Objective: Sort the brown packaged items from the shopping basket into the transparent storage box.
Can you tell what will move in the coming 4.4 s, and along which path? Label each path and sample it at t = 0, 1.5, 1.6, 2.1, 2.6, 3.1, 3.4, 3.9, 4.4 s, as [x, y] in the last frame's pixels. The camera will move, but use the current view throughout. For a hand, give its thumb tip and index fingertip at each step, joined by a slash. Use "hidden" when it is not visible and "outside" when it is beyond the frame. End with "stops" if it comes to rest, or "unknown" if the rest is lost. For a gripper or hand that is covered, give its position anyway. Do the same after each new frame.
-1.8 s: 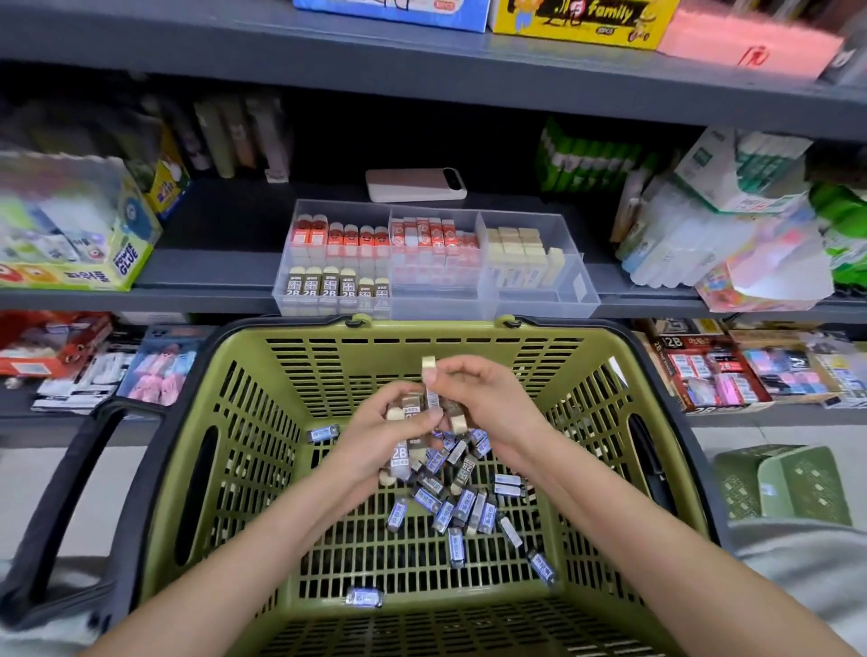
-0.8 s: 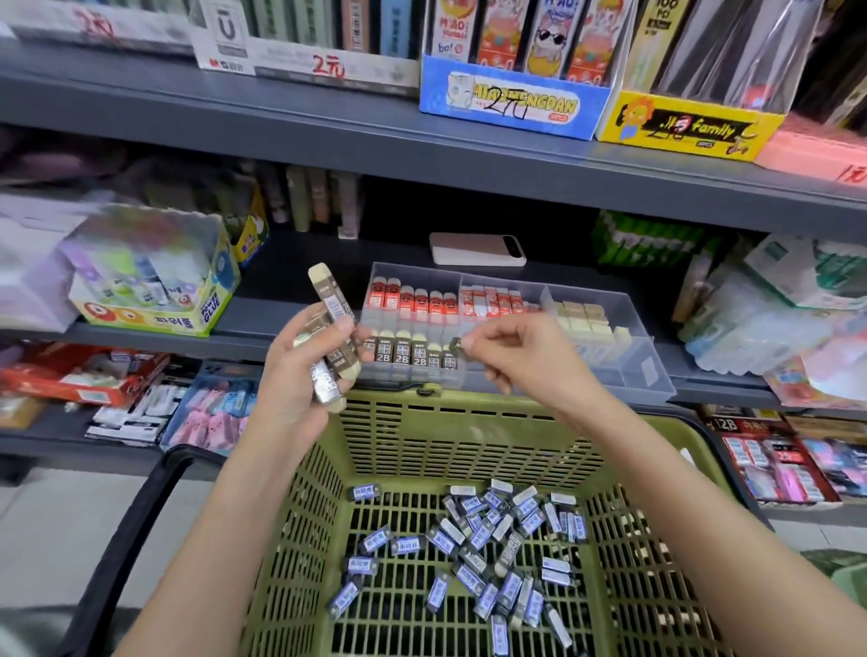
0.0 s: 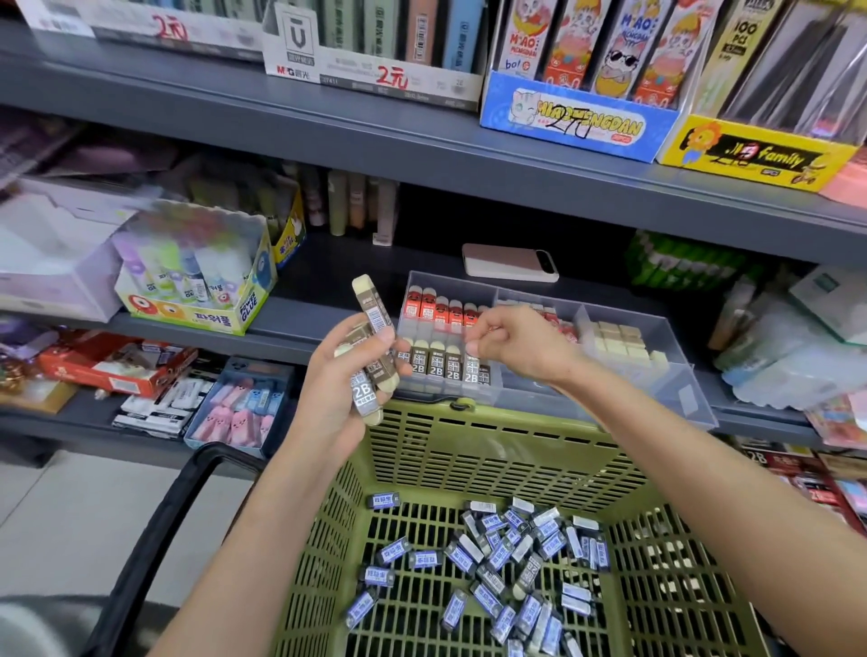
brown 2B eraser: [371, 306] [482, 365] [481, 364] hidden hidden hidden hidden hidden hidden
brown 2B eraser: hidden [394, 364] [394, 360] [399, 345] [412, 357] [414, 335] [406, 349] hidden hidden
brown 2B eraser: hidden hidden hidden hidden hidden hidden [348, 353] [370, 362] [406, 348]
brown 2B eraser: [364, 397] [370, 405] [369, 402] [365, 398] [360, 393] [343, 385] [343, 385] [356, 395] [349, 384]
left hand: [396, 336]/[390, 324] [405, 339]/[403, 339] [397, 335]/[394, 341] [388, 326]/[413, 333] [377, 324]/[386, 344] [326, 309]/[348, 328] [336, 313]/[342, 333] [366, 312]/[385, 319] [337, 308]/[367, 333]
right hand: [462, 348]/[465, 348] [463, 339]/[470, 318] [465, 346]/[477, 338] [405, 336]/[398, 313] [424, 368]/[408, 324] [410, 350]/[416, 311] [407, 350]/[401, 347] [356, 326]/[348, 319] [404, 368]/[381, 330]

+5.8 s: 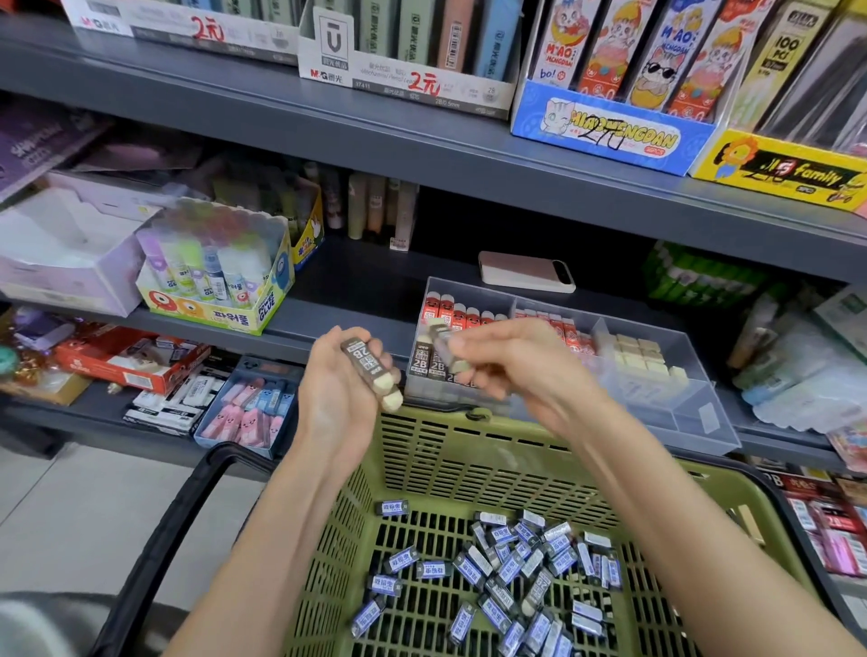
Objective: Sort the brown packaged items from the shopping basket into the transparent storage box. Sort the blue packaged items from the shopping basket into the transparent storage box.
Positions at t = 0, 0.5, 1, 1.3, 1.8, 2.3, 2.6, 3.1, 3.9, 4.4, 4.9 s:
brown 2B eraser: [368, 366] [388, 355] [408, 339] [491, 339] [473, 365] hidden hidden hidden [472, 366] stops
brown 2B eraser: [382, 390] [374, 388] [375, 398] [389, 379] [392, 359] [417, 355] [512, 346] [487, 370] stops
left hand: [345, 324]/[369, 338] [366, 320]/[384, 326] [389, 330]/[394, 313] [377, 350]/[386, 319] [390, 337]/[380, 323] [413, 336]/[392, 333] [486, 394]/[476, 350] [487, 398]/[479, 369] [503, 528]/[510, 526] [475, 577]/[477, 547] [464, 561]/[458, 557]
right hand: [444, 348]/[443, 353] [453, 357]/[476, 382] [422, 346]/[420, 346] [504, 326]/[491, 314] [473, 350]/[471, 352] [422, 371]/[423, 356] [521, 327]/[522, 316] [484, 349]/[482, 341] [542, 580]/[532, 559] [553, 595]/[539, 569] [552, 636]/[563, 644]

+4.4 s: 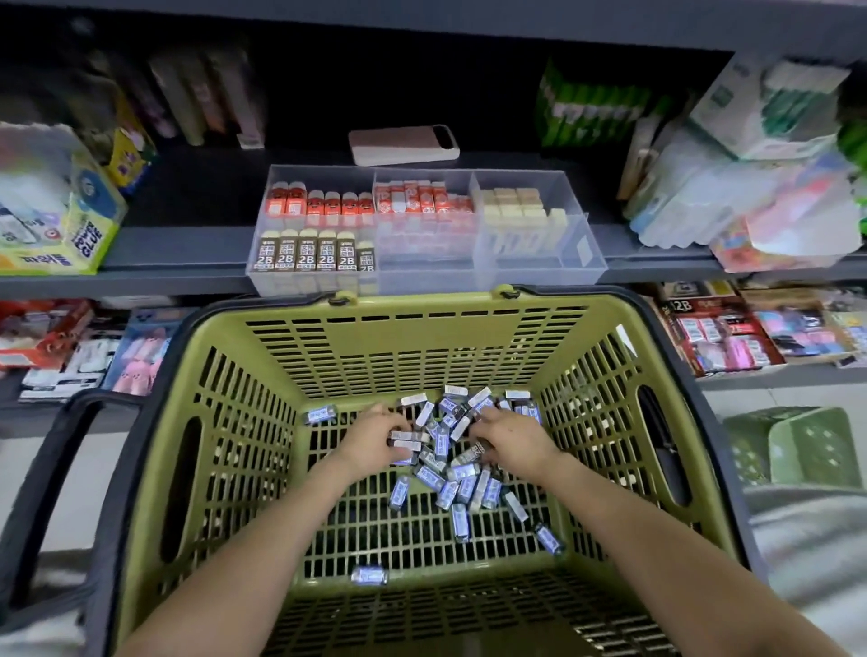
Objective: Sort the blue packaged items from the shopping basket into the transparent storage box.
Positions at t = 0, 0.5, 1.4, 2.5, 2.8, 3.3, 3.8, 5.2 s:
brown 2B eraser: [469, 455] [476, 461] [442, 381] [356, 229] [368, 250] hidden hidden hidden
brown 2B eraser: hidden hidden [421, 437] [181, 217] [197, 217] [232, 235] [265, 228] [262, 242]
brown 2B eraser: hidden [388, 440] [401, 422] [158, 255] [168, 259] [187, 268] [168, 259] [301, 243]
left hand: [410, 454]/[411, 429] [394, 442]/[388, 441] [440, 425]/[440, 422] [203, 220]/[194, 231] [210, 224]/[214, 222] [228, 234]/[247, 225] [188, 220]/[199, 205] [264, 261]/[264, 239]
right hand: [482, 449]/[469, 432] [484, 482]/[492, 485] [425, 406]/[433, 402] [351, 222]/[346, 194] [358, 230]/[368, 225] [231, 222]/[214, 196] [269, 238]/[264, 208] [310, 224]/[305, 230]

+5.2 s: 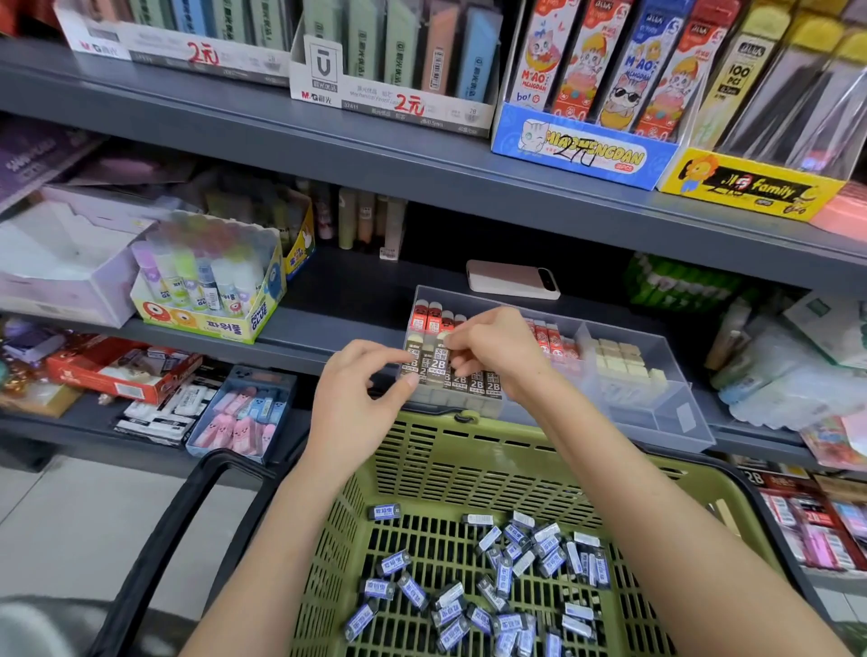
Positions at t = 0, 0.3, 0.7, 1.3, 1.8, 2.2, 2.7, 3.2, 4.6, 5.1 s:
blue-labelled eraser: hidden hidden hidden hidden hidden hidden hidden hidden [521, 552] [532, 394]
blue-labelled eraser: hidden hidden hidden hidden hidden hidden hidden hidden [488, 534] [515, 352]
blue-labelled eraser: hidden hidden hidden hidden hidden hidden [434, 565] [435, 577] [433, 562] [450, 402]
left hand: [413, 372]/[417, 354] [412, 376]/[418, 356] [461, 415]/[465, 408] [512, 579]/[498, 531] [505, 559]/[497, 541] [485, 496]/[519, 530] [462, 537]/[473, 530] [477, 536]/[466, 543] [487, 522]/[478, 519] [499, 342]/[487, 340]
right hand: [450, 345]/[446, 350] [439, 342]/[435, 356] [537, 501]/[535, 489] [549, 581]/[544, 522] [540, 586]/[549, 539] [491, 561]/[505, 523] [519, 566]/[532, 527] [504, 549]/[518, 541] [523, 552]/[527, 536] [533, 392]/[546, 390]

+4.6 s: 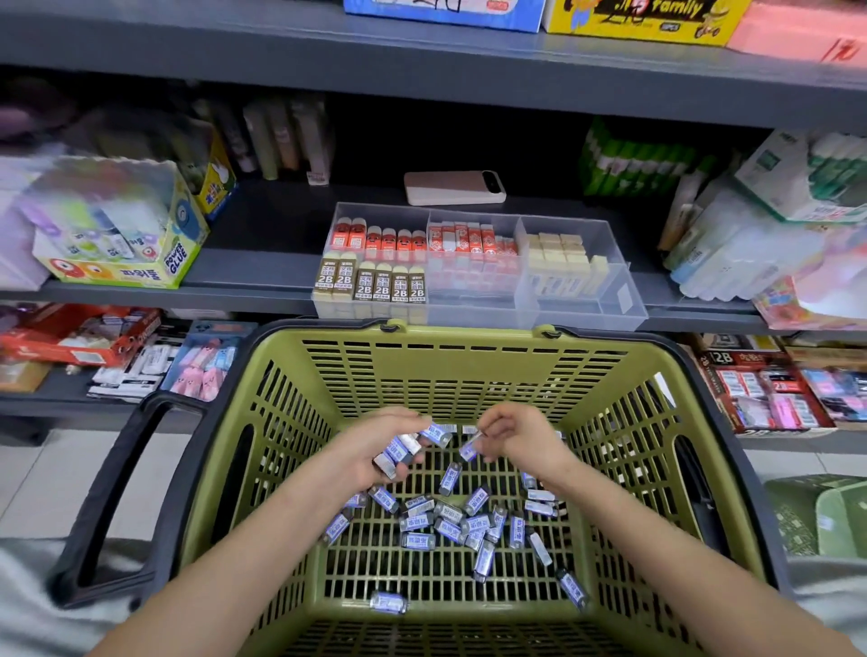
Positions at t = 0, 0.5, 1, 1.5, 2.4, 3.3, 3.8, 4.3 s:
blue-labelled eraser: [471, 447] [451, 293] hidden hidden [445, 309] stops
blue-labelled eraser: [435, 435] [379, 239] [386, 213] [411, 237] hidden [444, 298] stops
blue-labelled eraser: hidden hidden hidden hidden [372, 259] [365, 262] [378, 269] [458, 251]
blue-labelled eraser: hidden [336, 285] [348, 256] [369, 279] [366, 285] [363, 284] [367, 292] [369, 293]
blue-labelled eraser: [386, 466] [330, 301] [343, 270] [363, 293] [362, 300] [354, 304] [361, 311] [361, 313]
left hand: [435, 425]/[428, 424] [371, 231]/[366, 233] [379, 202]/[377, 215] [405, 232]/[399, 236] [358, 218]/[398, 237] [341, 217]/[387, 244] [359, 245]/[392, 232] [356, 248]/[397, 246]
right hand: [476, 448]/[479, 433] [459, 292]/[467, 287] [439, 287]/[453, 310] [403, 251]/[400, 240] [431, 247]/[451, 279] [457, 301]/[453, 297] [419, 231]/[426, 265] [452, 217]/[471, 234]

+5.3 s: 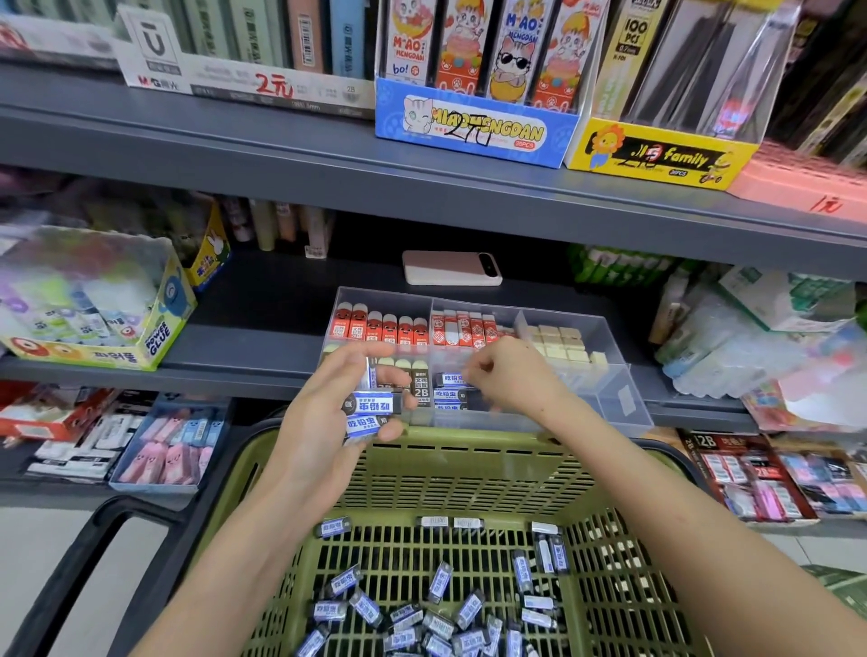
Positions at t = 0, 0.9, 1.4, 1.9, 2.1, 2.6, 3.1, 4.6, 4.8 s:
blue-labelled eraser: [371, 375] [396, 389] [485, 399] hidden hidden hidden hidden [490, 410] [490, 410]
blue-labelled eraser: [373, 402] [396, 418] [375, 405] [378, 408] [378, 408] [382, 407] [394, 420] hidden hidden
blue-labelled eraser: [362, 425] [386, 441] [365, 430] [367, 431] [368, 432] [369, 432] [382, 444] [416, 389] [421, 392]
left hand: [361, 354]/[401, 351] [393, 363]/[427, 355] [374, 360]/[414, 369] [378, 358]/[419, 373] [378, 359]/[419, 376] [381, 364]/[416, 373] [396, 369]/[423, 365] [415, 387]/[415, 368] [425, 396]/[421, 370]
right hand: [473, 363]/[485, 389] [395, 381]/[378, 373] [474, 391]/[496, 386] [480, 399]/[474, 404] [484, 400]/[475, 409] [463, 376]/[462, 395] [399, 425]/[383, 401] [481, 388]/[493, 402] [453, 369]/[447, 384]

